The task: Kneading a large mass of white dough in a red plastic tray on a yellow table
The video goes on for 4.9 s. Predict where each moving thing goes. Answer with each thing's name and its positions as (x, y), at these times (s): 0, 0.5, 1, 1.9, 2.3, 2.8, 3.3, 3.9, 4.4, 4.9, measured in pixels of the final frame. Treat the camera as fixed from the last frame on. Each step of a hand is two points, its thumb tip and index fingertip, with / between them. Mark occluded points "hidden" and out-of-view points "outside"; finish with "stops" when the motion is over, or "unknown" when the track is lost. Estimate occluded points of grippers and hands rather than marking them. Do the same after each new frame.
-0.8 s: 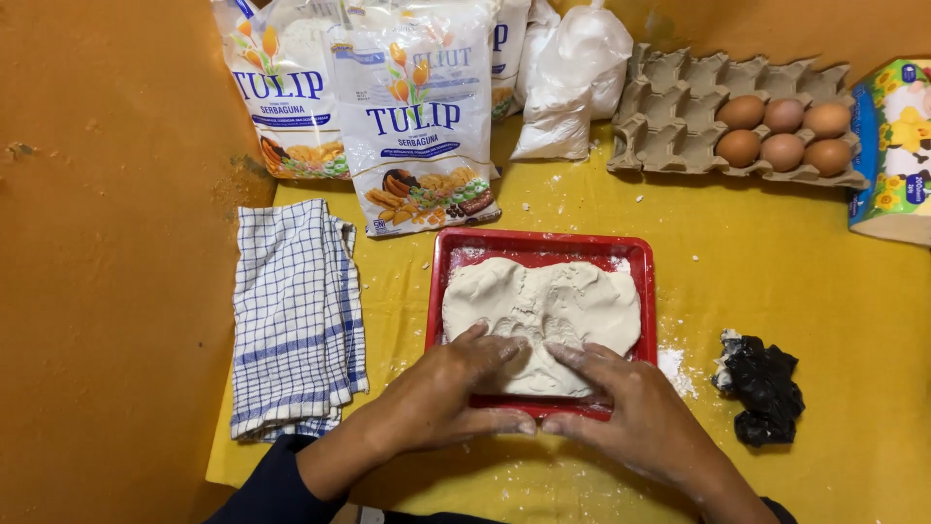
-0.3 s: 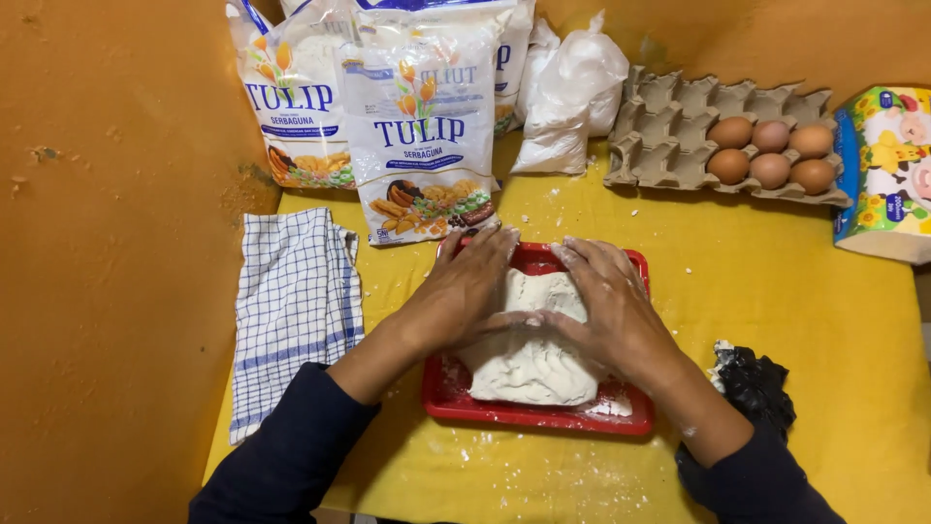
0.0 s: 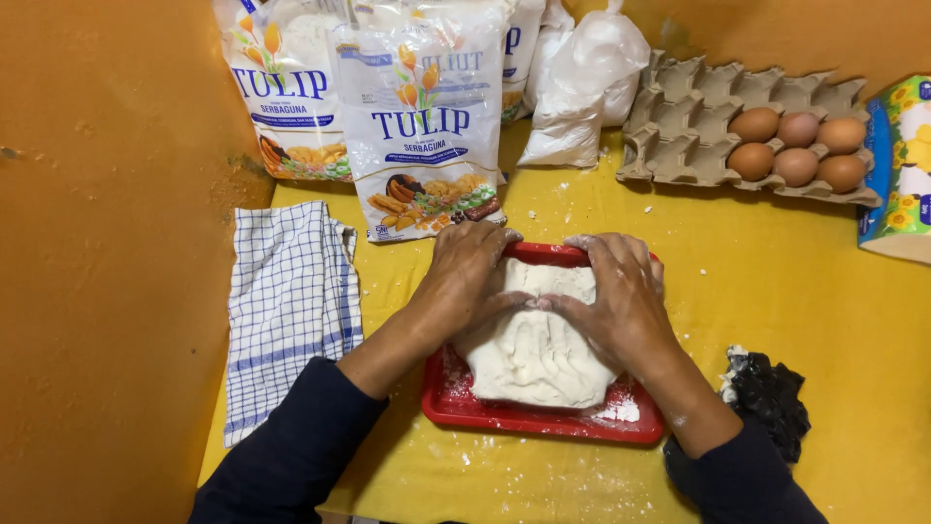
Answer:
small clear plastic bag of flour: (575, 96) (575, 96) (575, 96) (575, 96) (575, 96) (575, 96) (564, 107) (584, 126) (577, 139) (571, 140)
left hand: (525, 303)/(518, 238) (528, 317)/(529, 262) (537, 372)/(535, 309) (562, 347)/(571, 333) (553, 330)/(550, 324) (541, 310)/(532, 329) (583, 200)/(525, 111) (583, 174)/(571, 115) (587, 184)/(566, 123) (564, 180)/(553, 117)
right hand: (548, 301)/(572, 244) (560, 301)/(565, 257) (561, 367)/(555, 312) (599, 361)/(568, 346) (586, 341)/(557, 331) (586, 100)/(613, 39) (558, 90)/(597, 70) (640, 129)/(618, 140) (588, 129)/(581, 129) (595, 124)/(587, 135)

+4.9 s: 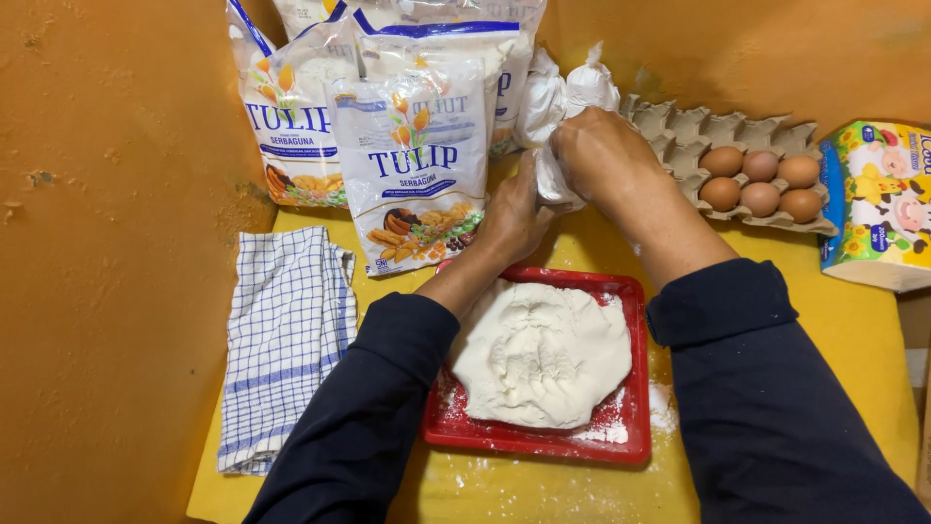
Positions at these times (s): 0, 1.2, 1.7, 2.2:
small clear plastic bag of flour: (556, 172) (559, 133) stops
pinch of white flour: hidden hidden (575, 166) (571, 304)
left hand: (550, 208)/(539, 151) (547, 254)/(515, 175) (490, 290)/(485, 233) (464, 278)/(465, 241)
right hand: (577, 158)/(571, 168) (575, 78)/(586, 62) (577, 168)/(578, 154) (581, 312)/(564, 300)

